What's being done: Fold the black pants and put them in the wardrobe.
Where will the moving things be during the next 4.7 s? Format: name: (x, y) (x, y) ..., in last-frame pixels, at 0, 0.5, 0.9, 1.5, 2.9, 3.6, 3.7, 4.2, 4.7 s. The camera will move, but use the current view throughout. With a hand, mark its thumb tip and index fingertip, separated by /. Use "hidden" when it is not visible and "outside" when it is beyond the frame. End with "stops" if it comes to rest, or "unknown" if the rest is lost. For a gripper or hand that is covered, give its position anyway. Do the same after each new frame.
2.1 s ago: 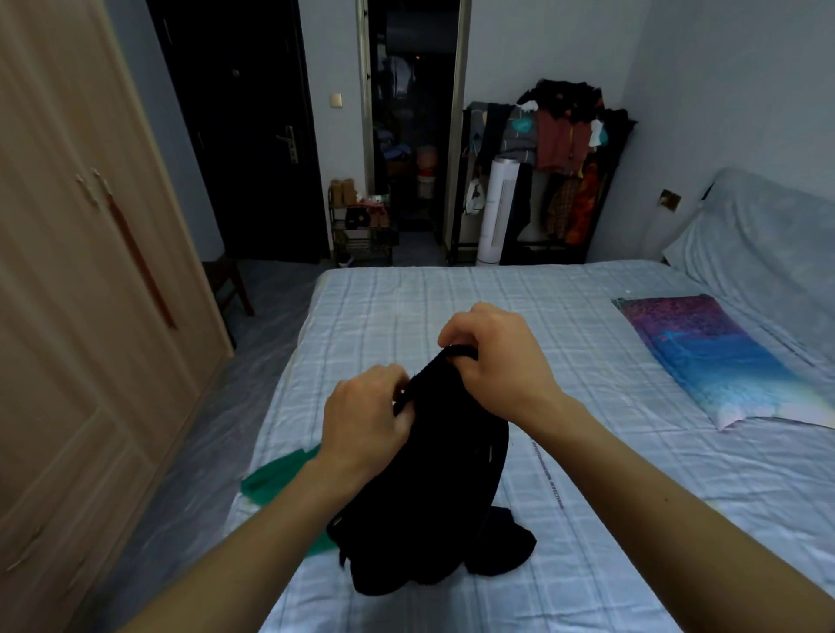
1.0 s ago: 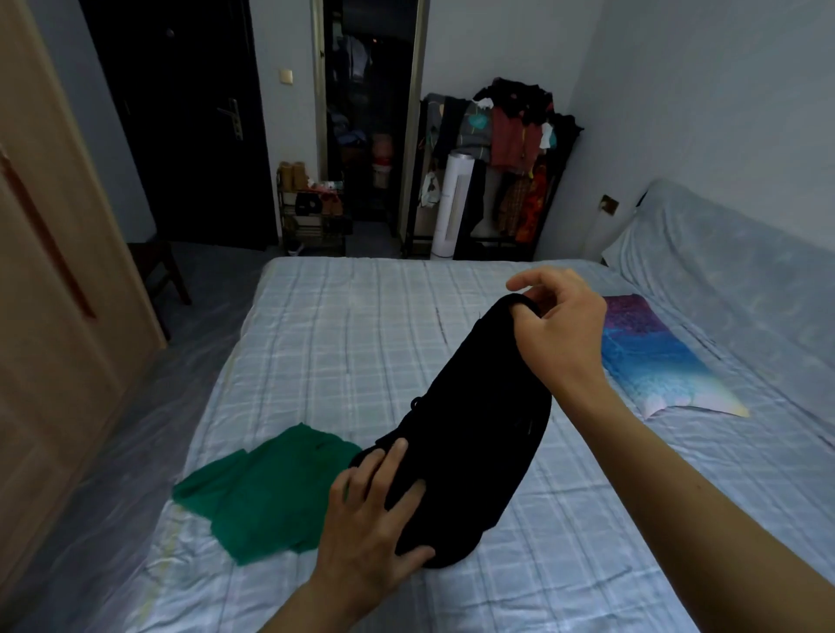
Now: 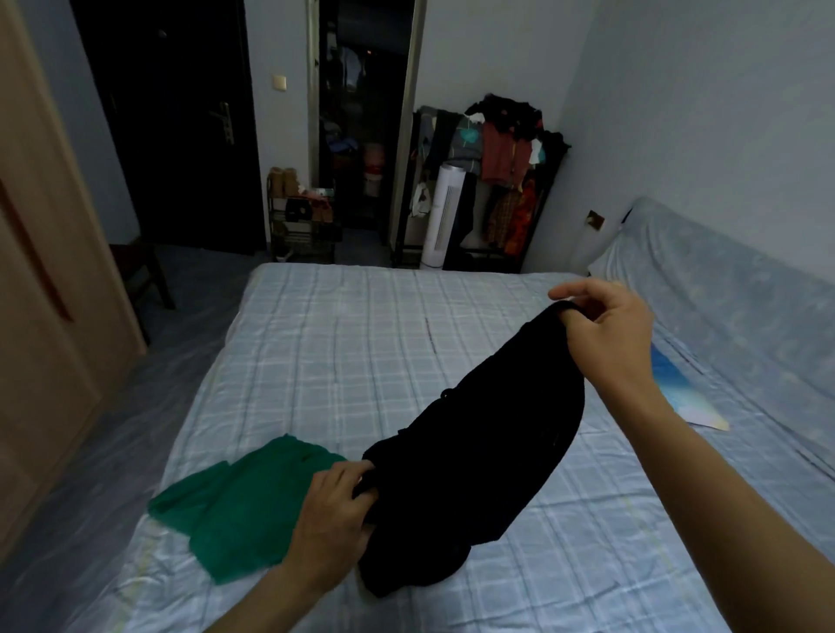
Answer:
black pants: (470, 457) (419, 474) (389, 449) (334, 416) (396, 279) (377, 388) (373, 400) (349, 430) (311, 477)
left hand: (377, 519)/(379, 499) (269, 361)/(277, 359) (227, 299)/(245, 294) (277, 229)/(293, 228) outside (244, 151)/(226, 142) (235, 161)/(221, 149) (211, 239)/(191, 222) (162, 308)/(147, 291)
right hand: (566, 311)/(551, 295) (550, 372)/(545, 375) (504, 395)/(498, 380) (396, 455)/(397, 428) (669, 50)/(662, 34) (543, 276)/(535, 273) (541, 284)/(529, 280) (526, 340)/(532, 358) (535, 366)/(535, 365)

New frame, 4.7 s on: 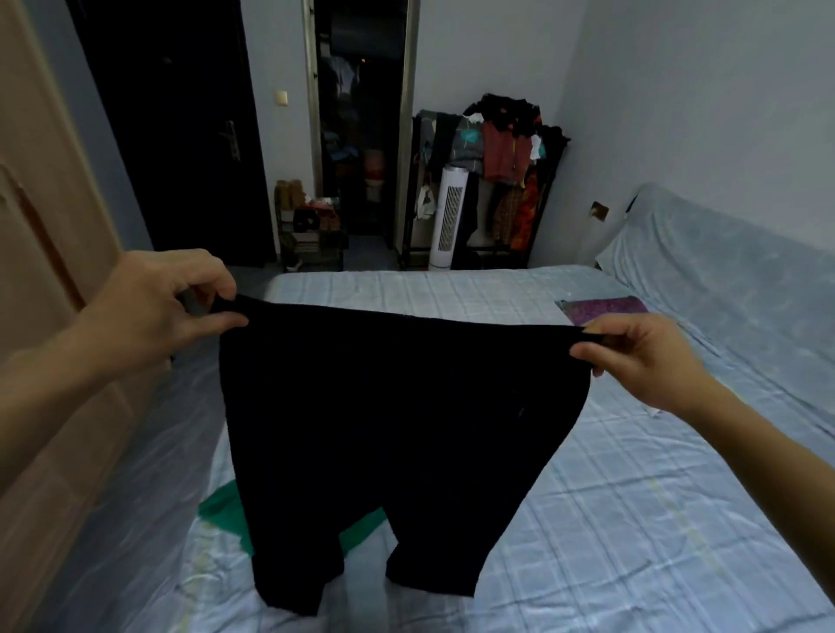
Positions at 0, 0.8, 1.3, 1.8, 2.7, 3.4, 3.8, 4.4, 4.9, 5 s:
black pants: (385, 457) hidden hidden (622, 579) (472, 377) (456, 420) (456, 429) (461, 413) (431, 392) (425, 399)
right hand: (571, 350)/(572, 349) outside unknown

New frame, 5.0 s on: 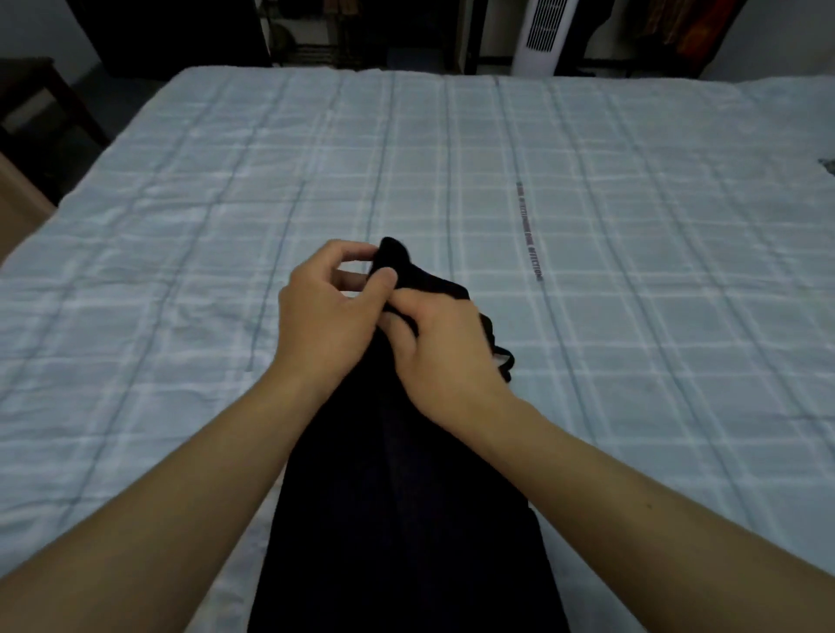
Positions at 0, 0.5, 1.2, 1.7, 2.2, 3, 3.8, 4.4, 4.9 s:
black pants: (407, 522) (388, 546) outside outside outside hidden hidden hidden hidden
left hand: (389, 273)/(380, 250) (317, 327)/(301, 300) outside/(392, 561) outside outside unknown
right hand: (385, 313)/(364, 312) (359, 397)/(374, 338) (407, 594)/(403, 511) outside outside unknown

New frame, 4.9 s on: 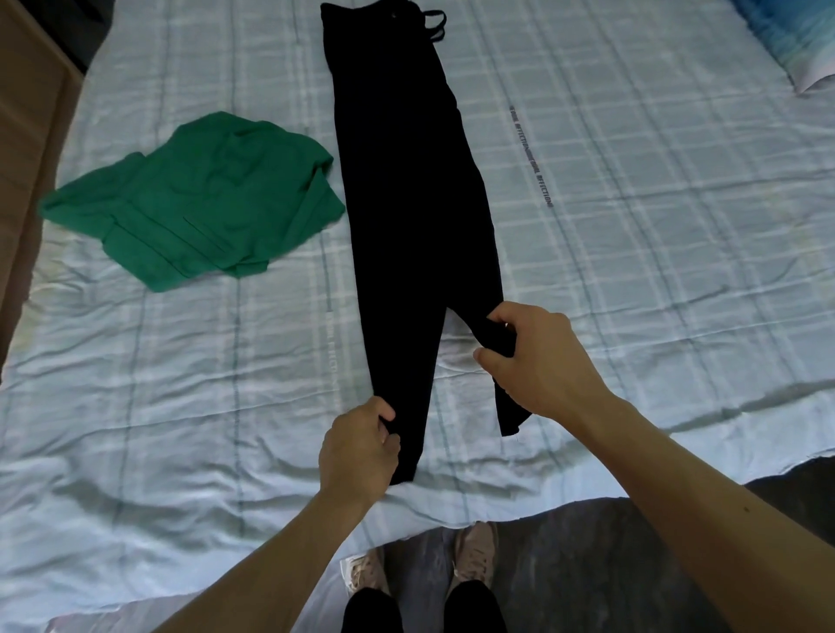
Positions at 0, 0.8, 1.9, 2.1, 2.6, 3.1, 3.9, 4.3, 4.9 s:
black pants: (415, 228) (414, 229) (420, 226) (422, 227) (421, 226) (441, 202) (397, 236) stops
left hand: (394, 433)/(396, 414) (365, 427)/(368, 413) (396, 435)/(369, 400) (412, 424)/(376, 396) (409, 403)/(394, 416) (477, 347)/(481, 330) (340, 370)/(334, 369) (390, 399)/(374, 390) (393, 364)/(403, 362)
right hand: (480, 347)/(485, 339) (474, 352)/(479, 346) (490, 345)/(493, 337) (492, 345)/(493, 337) (487, 346)/(490, 338) (528, 303)/(528, 289) (398, 451)/(363, 396) (398, 457)/(373, 461) (404, 447)/(396, 378)

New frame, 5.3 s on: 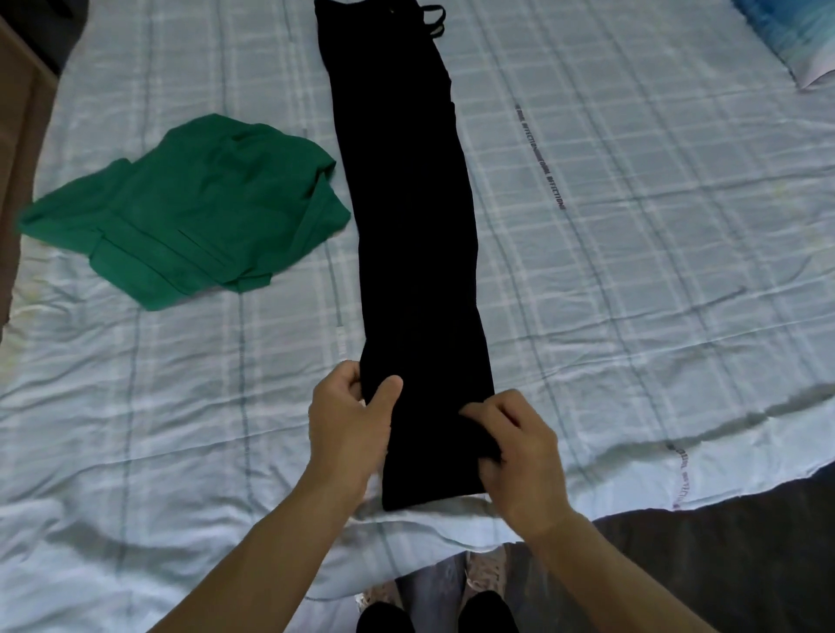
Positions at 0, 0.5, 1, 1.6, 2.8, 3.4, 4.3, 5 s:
black pants: (417, 245) (416, 247) (417, 254) (418, 254) (414, 170) (400, 75) (390, 99) (393, 96)
left hand: (396, 376)/(390, 383) (398, 434)/(378, 424) (419, 405)/(402, 362) (384, 515)/(412, 464) (384, 264)/(391, 258) (354, 45)/(352, 43) (370, 48)/(358, 22) (390, 133)/(382, 114)
right hand: (495, 454)/(464, 409) (516, 503)/(482, 472) (434, 403)/(441, 359) (467, 515)/(464, 445) (486, 258)/(485, 244) (431, 27)/(439, 27) (374, 47)/(377, 33) (395, 138)/(393, 108)

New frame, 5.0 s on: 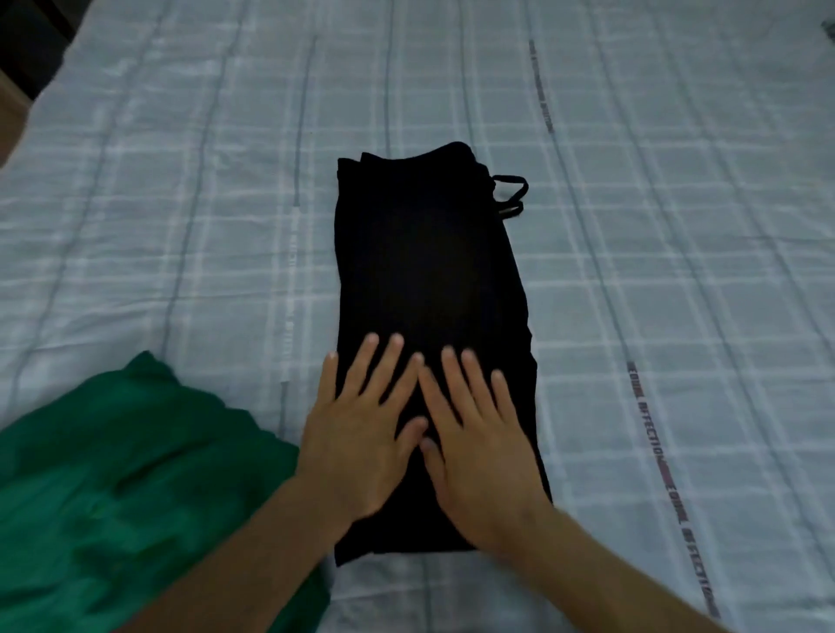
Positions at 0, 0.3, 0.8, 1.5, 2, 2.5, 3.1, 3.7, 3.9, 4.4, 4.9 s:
black pants: (434, 346) (432, 351) (430, 343) outside outside outside (456, 628) (452, 600) (454, 605) stops
left hand: (421, 415)/(413, 359) (414, 559)/(399, 459) (340, 525)/(378, 492) outside outside outside (419, 578)/(410, 502) (437, 605)/(422, 514) outside/(387, 593) outside/(393, 534) outside/(421, 542)
right hand: (428, 433)/(431, 368) (446, 544)/(465, 444) (529, 506)/(489, 454) outside outside outside (474, 566)/(485, 478) (451, 619)/(459, 516) outside/(516, 600) outside/(486, 540) (489, 632)/(487, 566)

